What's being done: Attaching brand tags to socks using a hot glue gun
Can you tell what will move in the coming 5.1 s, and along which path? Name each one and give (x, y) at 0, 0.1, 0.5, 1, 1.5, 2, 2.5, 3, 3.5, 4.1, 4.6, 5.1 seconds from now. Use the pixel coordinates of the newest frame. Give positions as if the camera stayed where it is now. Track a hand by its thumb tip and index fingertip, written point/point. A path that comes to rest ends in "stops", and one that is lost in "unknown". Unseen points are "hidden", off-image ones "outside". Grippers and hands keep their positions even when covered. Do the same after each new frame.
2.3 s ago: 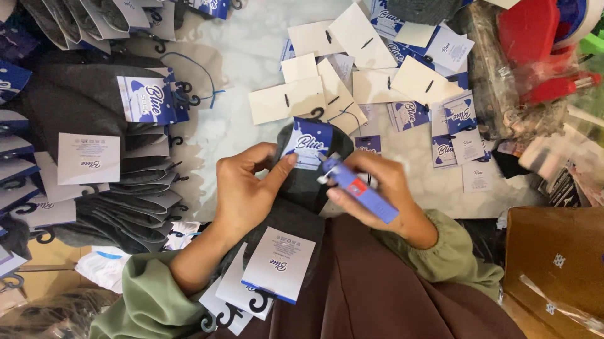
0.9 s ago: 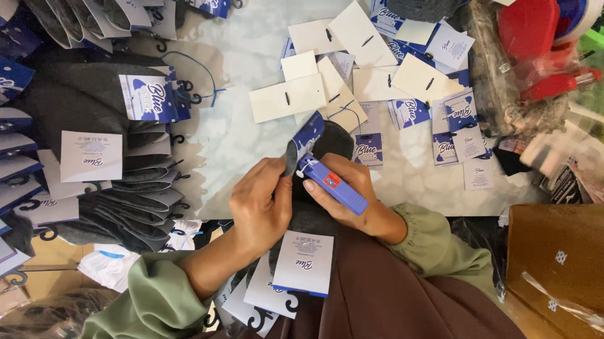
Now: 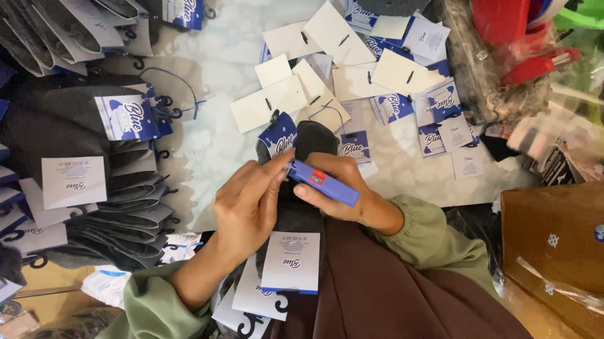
blue tagging gun: (322, 182) (323, 177) (329, 174) (330, 188) (329, 179) (359, 168) (327, 154) (310, 172) (325, 176) (312, 163) (313, 160) (289, 156)
stack of dark grey socks: (300, 207) (302, 208) (299, 207) (301, 212) (299, 207) (282, 201) (311, 216) stops
blue and white brand tag: (279, 138) (280, 135) (278, 140) (283, 146) (275, 144) (248, 150) hidden hidden hidden hidden hidden (319, 139)
short plastic fastener strip: (288, 170) (287, 168) (292, 165) (295, 180) (293, 174) (326, 154) (299, 125) (311, 142) (347, 130) (351, 166) (387, 155) (490, 129)
left hand: (279, 167)/(296, 155) (276, 166)/(293, 149) (264, 168)/(261, 143) (274, 178)/(299, 165) (279, 173)/(299, 160) (247, 166)/(266, 160) (321, 197)/(293, 158) (308, 198)/(289, 167) (320, 197)/(297, 173) (313, 188)/(291, 171) (315, 186)/(291, 175) (302, 182)/(276, 179)
right hand: (297, 184)/(308, 187) (299, 179)/(311, 190) (308, 183)/(314, 196) (308, 197)/(312, 191) (315, 184)/(311, 199) (345, 179)/(329, 150) (310, 160)/(326, 123) (314, 149)/(310, 114) (373, 117)/(365, 118) (310, 159)/(311, 140) (349, 136)/(351, 134) (476, 118)/(479, 113)

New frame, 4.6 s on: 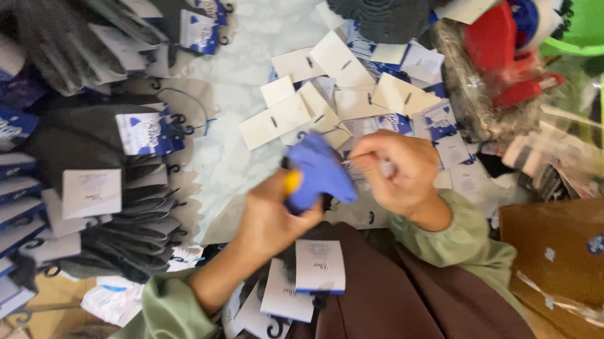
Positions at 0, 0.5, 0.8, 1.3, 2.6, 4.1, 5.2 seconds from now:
blue tagging gun: (316, 172) (293, 169) (290, 178) (288, 185) (328, 195) (332, 196) (356, 199)
stack of dark grey socks: (316, 231) (316, 231) (316, 231) (316, 231) (316, 231) (316, 231) (300, 224)
blue and white brand tag: hidden (322, 152) (322, 152) (322, 152) hidden hidden (297, 166)
short plastic fastener strip: (385, 168) (483, 145) (532, 141) hidden hidden hidden hidden
long plastic fastener strip: hidden hidden hidden hidden (445, 167) (388, 181) (322, 183)
left hand: (317, 198)/(294, 187) (305, 194)/(280, 191) (301, 199)/(280, 195) (299, 205)/(283, 200) (320, 213)/(301, 195) (325, 219)/(307, 195) (283, 182)/(276, 174)
right hand: (350, 149)/(352, 148) (469, 135)/(472, 130) (554, 125)/(554, 122) (593, 99)/(587, 103) (409, 180)/(420, 160) (363, 182)/(357, 169) (331, 205)/(332, 207)

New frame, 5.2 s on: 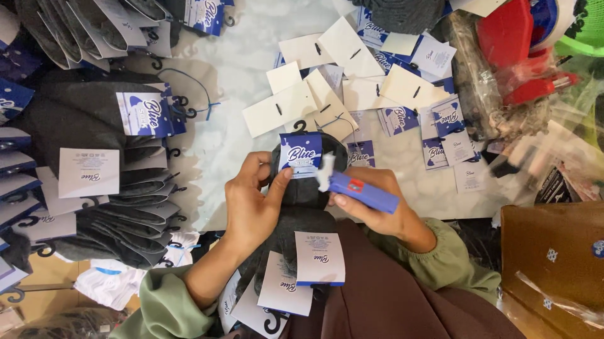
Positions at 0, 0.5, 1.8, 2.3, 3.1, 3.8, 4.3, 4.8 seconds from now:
blue tagging gun: (361, 191) (346, 197) (337, 183) (452, 133) (473, 112) (388, 189) (377, 176) (389, 168)
stack of dark grey socks: (300, 215) (301, 217) (316, 216) (272, 218) (268, 214) (304, 216) (309, 217) (313, 209)
blue and white brand tag: (300, 154) (296, 154) (303, 145) (204, 269) (300, 250) stops
blue and white brand tag: (414, 90) (414, 90) (414, 90) (414, 90) (428, 113) (337, 172) (335, 167) (337, 179)
long plastic fastener strip: (326, 173) (314, 181) (304, 152) (438, 74) (511, 49) (348, 204) (329, 173) (362, 145)
left hand: (285, 170)/(278, 162) (281, 170)/(277, 159) (298, 184)/(296, 160) (226, 179)/(262, 197) (284, 174)/(277, 147) (337, 169)/(325, 140) (332, 177)/(319, 129) (329, 179)/(328, 159)
right hand: (335, 196)/(335, 198) (322, 198)/(331, 204) (326, 178)/(321, 204) (426, 134)/(426, 136) (433, 107)/(441, 104) (348, 182)/(347, 156) (338, 192)/(370, 148) (349, 177)/(368, 145)

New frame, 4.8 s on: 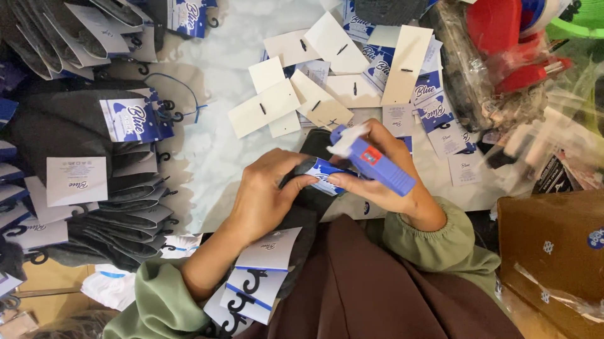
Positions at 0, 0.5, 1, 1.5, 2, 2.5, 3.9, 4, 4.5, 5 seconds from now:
blue tagging gun: (376, 163) (345, 193) (336, 182) (344, 181) (350, 183) (420, 133) (468, 190) (411, 183) (390, 163) (362, 190)
stack of dark grey socks: (302, 207) (297, 212) (306, 211) (313, 209) (319, 207) (274, 192) (300, 211) (302, 220) (297, 211) (293, 212)
blue and white brand tag: (324, 176) (295, 149) (310, 143) (308, 139) (311, 151) (251, 299) (304, 271) stops
blue and white brand tag: (398, 125) (398, 125) (398, 125) (398, 125) (398, 125) (401, 132) (404, 222) (360, 173) (344, 160) (315, 136)
long plastic fastener strip: (347, 140) (301, 186) (297, 160) (299, 173) (314, 152) (395, 83) (554, 244) (422, 240) (406, 180) (314, 181)
left hand: (316, 176)/(314, 156) (282, 156)/(278, 163) (292, 166)/(297, 155) (312, 171)/(318, 154) (297, 181)/(289, 147) (228, 217)/(265, 224) (339, 174)/(342, 162) (331, 172)/(336, 159) (323, 173)/(327, 148) (294, 151)/(293, 155)
right hand: (335, 173)/(353, 140) (323, 194)/(331, 187) (317, 182)/(324, 182) (325, 181)/(327, 190) (341, 181)/(336, 202) (400, 139)/(416, 137) (403, 187)/(415, 178) (358, 182)/(371, 171) (351, 178)/(378, 146) (334, 188)/(345, 176)

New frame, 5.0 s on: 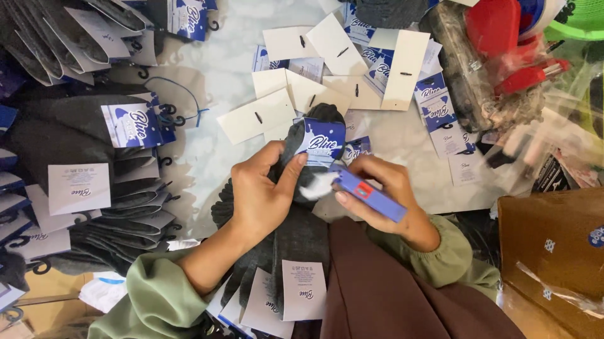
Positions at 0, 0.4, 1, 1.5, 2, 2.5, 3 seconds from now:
blue tagging gun: (366, 194) (358, 190) (358, 184) (365, 177) (366, 181) (366, 180) (363, 187)
stack of dark grey socks: (297, 217) (300, 217) (304, 215) (306, 214) (310, 212) (313, 212) (315, 219)
blue and white brand tag: (321, 142) (310, 137) (318, 133) (318, 138) (326, 139) (332, 138) (316, 140)
long plastic fastener strip: (318, 186) (316, 180) (332, 169) (346, 158) (349, 162) (348, 162) (329, 177)
left hand: (297, 156)/(296, 160) (296, 151)/(297, 147) (302, 162)/(301, 163) (311, 171)/(311, 171) (305, 169)/(313, 165) (306, 171)/(315, 160) (332, 186)/(328, 152)
right hand: (339, 192)/(349, 180) (329, 185)/(340, 182) (327, 178)/(335, 179) (325, 177)/(336, 185) (324, 176)/(330, 181) (324, 174)/(328, 176) (331, 185)/(342, 184)

